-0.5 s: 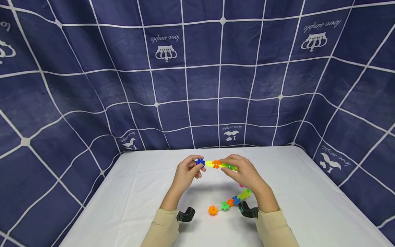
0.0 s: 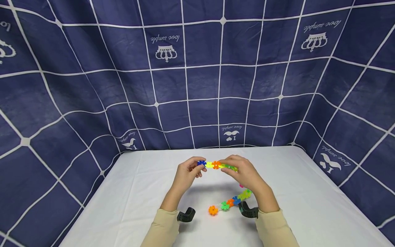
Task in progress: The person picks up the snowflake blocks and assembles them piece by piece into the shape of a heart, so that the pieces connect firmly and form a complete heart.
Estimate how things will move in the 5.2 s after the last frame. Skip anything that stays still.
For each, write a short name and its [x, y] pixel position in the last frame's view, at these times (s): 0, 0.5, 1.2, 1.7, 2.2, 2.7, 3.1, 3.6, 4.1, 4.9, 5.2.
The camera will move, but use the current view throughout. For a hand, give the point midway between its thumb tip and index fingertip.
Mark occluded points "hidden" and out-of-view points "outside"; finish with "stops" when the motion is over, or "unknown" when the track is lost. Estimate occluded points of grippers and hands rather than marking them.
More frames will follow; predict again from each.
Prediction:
dark blue snowflake block: [202, 163] [202, 165] [202, 166] [201, 165] [202, 165] [201, 168] [196, 166] [189, 167] [184, 170] [180, 191] [181, 196]
multicolored chain of snowflake blocks: [234, 169] [234, 168] [234, 169] [233, 169] [234, 168] [232, 170] [235, 179] [230, 175] [225, 177] [216, 176] [215, 174]
left hand: [203, 165] [204, 167] [204, 168] [203, 168] [205, 168] [208, 168] [204, 168] [195, 168] [190, 169] [183, 183] [183, 185]
right hand: [218, 169] [218, 169] [219, 169] [217, 170] [217, 169] [216, 170] [223, 163] [233, 177] [232, 183] [226, 176] [228, 176]

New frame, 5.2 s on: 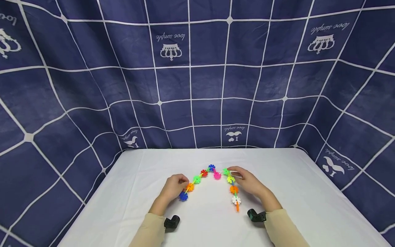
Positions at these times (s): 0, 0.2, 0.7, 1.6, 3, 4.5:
dark blue snowflake block: [183, 196] [183, 196] [196, 201] [203, 200] [215, 201] [217, 200]
left hand: [185, 185] [184, 186] [192, 198] [201, 203] [212, 206] [216, 205]
right hand: [230, 177] [235, 184] [234, 191] [229, 195] [220, 197] [217, 197]

